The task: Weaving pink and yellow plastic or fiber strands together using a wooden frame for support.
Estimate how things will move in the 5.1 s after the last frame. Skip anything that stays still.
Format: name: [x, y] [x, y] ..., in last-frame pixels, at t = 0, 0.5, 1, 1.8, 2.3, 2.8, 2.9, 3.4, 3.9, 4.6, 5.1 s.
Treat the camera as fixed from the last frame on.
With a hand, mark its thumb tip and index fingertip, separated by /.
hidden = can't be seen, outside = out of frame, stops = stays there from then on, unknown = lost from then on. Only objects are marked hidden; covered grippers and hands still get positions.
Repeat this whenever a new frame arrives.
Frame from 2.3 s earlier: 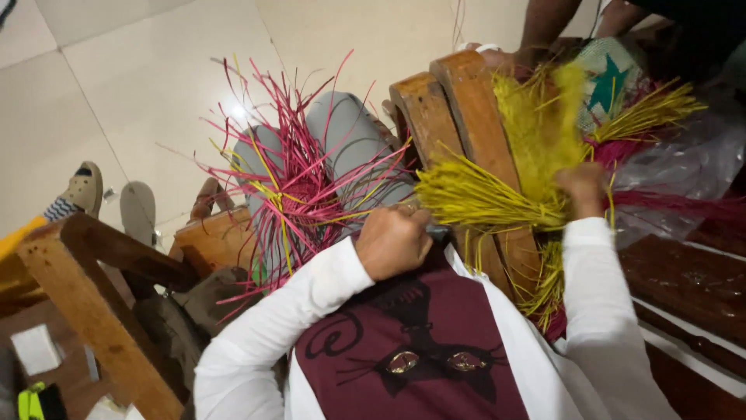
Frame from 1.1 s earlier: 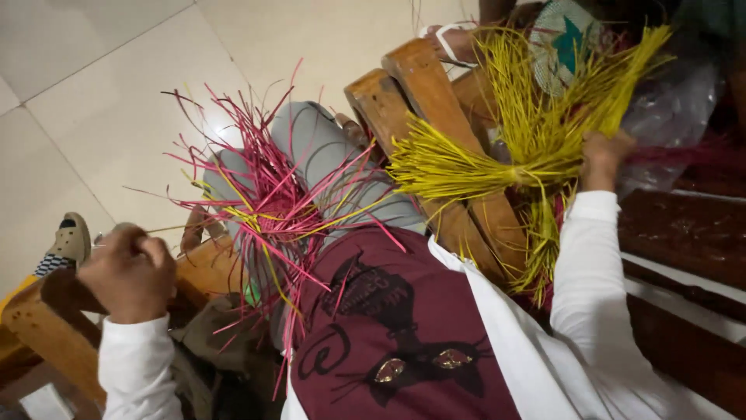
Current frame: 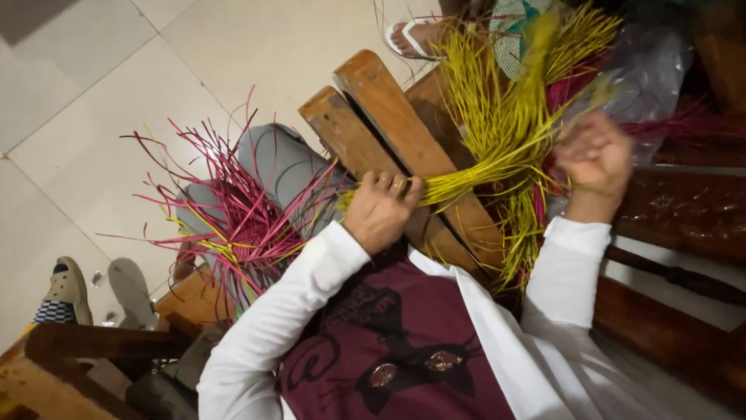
tied bundle of yellow strands: [495, 166] [477, 173] [479, 184] [372, 224] stops
few loose yellow strands: [571, 123] hidden hidden [348, 194] [333, 197] [412, 112] [376, 132] [311, 260] [320, 273] [246, 231] [253, 246]
left hand: [407, 200]/[420, 180] [403, 207]/[412, 187] [425, 235]/[418, 189] [317, 235]/[324, 228] [297, 234]/[307, 213] [218, 289]/[222, 276] [166, 280]/[180, 274] [281, 250]/[286, 235] [282, 263]/[291, 255] [251, 230]/[284, 233] [273, 246]/[287, 282]

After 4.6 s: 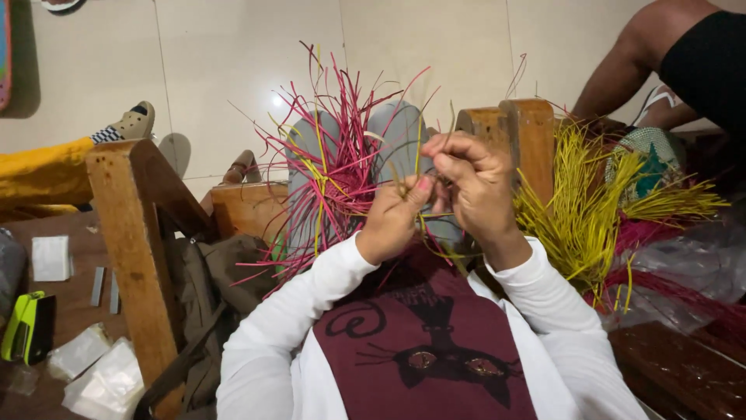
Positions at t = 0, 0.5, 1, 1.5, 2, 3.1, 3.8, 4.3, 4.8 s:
few loose yellow strands: [420, 175] [429, 191] [592, 243] hidden hidden hidden hidden hidden hidden
single yellow strand: hidden hidden hidden hidden [377, 115] [389, 127] [367, 108] [394, 108] [354, 152]
left hand: [425, 176]/[444, 196] [442, 202]/[432, 237] [427, 241]/[420, 250] [416, 197]/[417, 186] [399, 135]/[429, 104] [306, 225]/[317, 229] [241, 220]/[240, 206] [339, 151]/[350, 158] [358, 157]/[352, 150]
right hand: [442, 156]/[438, 149] [437, 176]/[425, 191] outside [658, 272]/[671, 287] [415, 171]/[406, 147] [470, 50]/[469, 49] [493, 35]/[486, 34] [454, 75]/[447, 75] [386, 163]/[374, 120]

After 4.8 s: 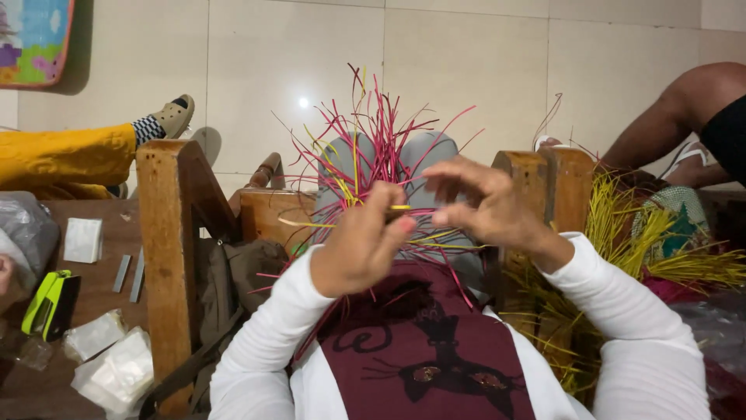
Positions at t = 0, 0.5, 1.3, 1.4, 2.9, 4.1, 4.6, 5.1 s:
single yellow strand: [402, 209] [427, 219] [421, 198] [431, 199] [452, 224] hidden hidden hidden
single yellow strand: hidden hidden hidden hidden hidden [675, 404] [675, 404] [574, 324]
left hand: [408, 220]/[401, 207] [422, 225]/[427, 230] [423, 212]/[434, 217] [425, 214]/[435, 229] [448, 218]/[450, 245] [489, 276]/[500, 260] [498, 285]/[504, 275] [492, 281]/[496, 274]
right hand: [431, 222]/[424, 177] [442, 214]/[436, 215] [423, 241]/[427, 208] [422, 231]/[430, 212] [464, 241]/[456, 242] unknown

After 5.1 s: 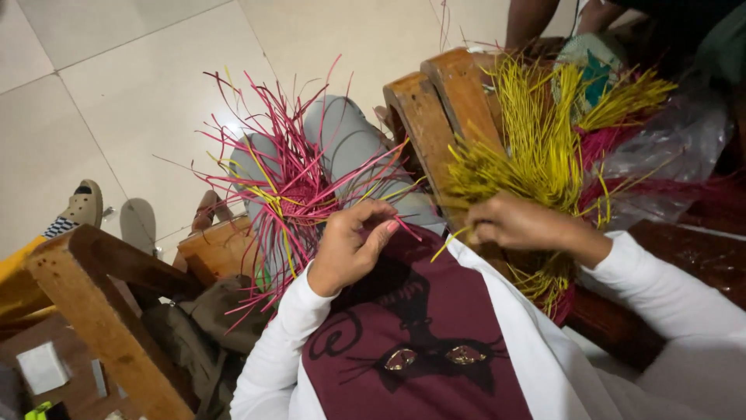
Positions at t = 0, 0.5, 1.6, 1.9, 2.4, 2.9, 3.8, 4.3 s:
single yellow strand: [466, 230] [419, 204] [233, 178] [230, 117] [160, 146] [186, 153] [174, 103] [102, 153]
left hand: [395, 224]/[398, 215] [408, 201]/[407, 187] [223, 262]/[239, 250] [192, 283]/[206, 273] [236, 220]/[246, 217] [240, 216]/[253, 206] [233, 136]/[237, 129] [111, 167]/[119, 164]
right hand: [477, 237]/[470, 237] [451, 218]/[450, 225] [344, 98]/[350, 94] outside/[382, 2] [256, 114]/[252, 125] [282, 131]/[277, 129] [252, 119]/[256, 126] [266, 110]/[261, 111]

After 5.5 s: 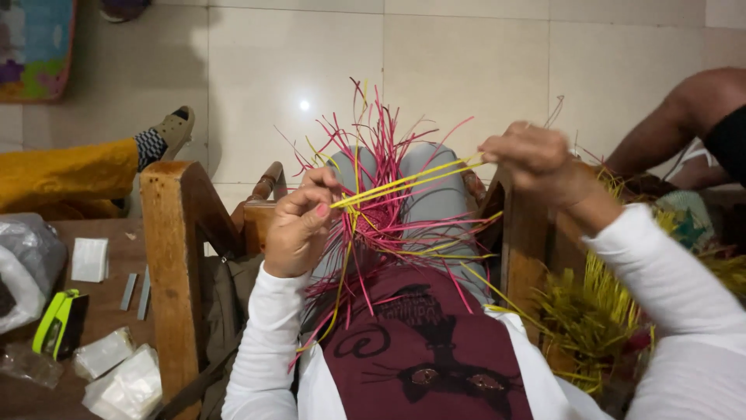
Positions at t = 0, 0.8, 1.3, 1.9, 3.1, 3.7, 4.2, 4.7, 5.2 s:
single yellow strand: [408, 183] [689, 305] hidden hidden hidden hidden hidden hidden hidden
single yellow strand: hidden hidden [575, 341] [532, 296] [417, 164] [405, 181] [398, 168] [411, 187] [394, 215]
left hand: [333, 201]/[334, 211] [531, 304]/[545, 274] [518, 313]/[526, 309] [482, 284]/[486, 285] [356, 228]/[360, 235] [320, 240]/[329, 241] [303, 231]/[297, 220] [437, 215]/[428, 183] [379, 189]/[394, 168]
right hand: [488, 151]/[486, 151] outside [726, 326]/outside [586, 281]/[583, 270] [401, 168]/[396, 170] [456, 153]/[455, 151] [454, 151]/[449, 156] [425, 188]/[419, 188] [412, 229]/[405, 234]

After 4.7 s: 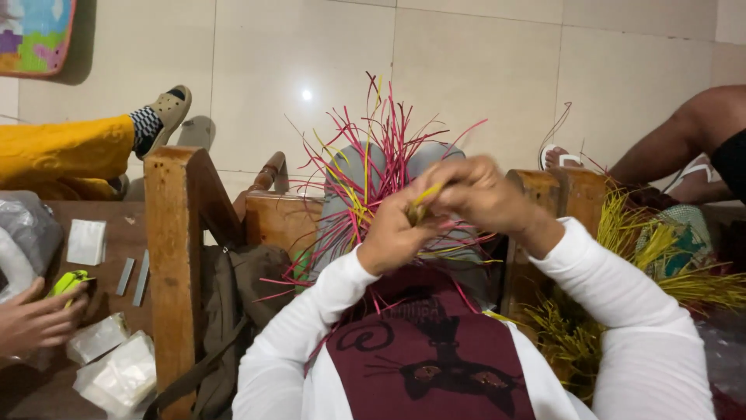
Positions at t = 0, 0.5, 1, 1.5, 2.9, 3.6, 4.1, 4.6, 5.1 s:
tied bundle of yellow strands: [583, 321] [583, 321] [583, 321] [583, 321] [583, 321] [591, 307] [592, 312] [590, 309] [595, 295]
single yellow strand: [425, 198] [407, 225] [414, 202] [429, 229] hidden hidden hidden hidden hidden
left hand: [449, 227]/[443, 196] [393, 198]/[409, 178] [412, 207]/[424, 215] [422, 221]/[426, 228] [465, 276]/[471, 269] [521, 280]/[523, 277] [559, 291]/[551, 291] [547, 305]/[542, 300] [433, 258]/[427, 271]
right hand: [440, 200]/[433, 201] [425, 240]/[417, 245] [417, 233]/[416, 218] [433, 220]/[423, 215] unknown

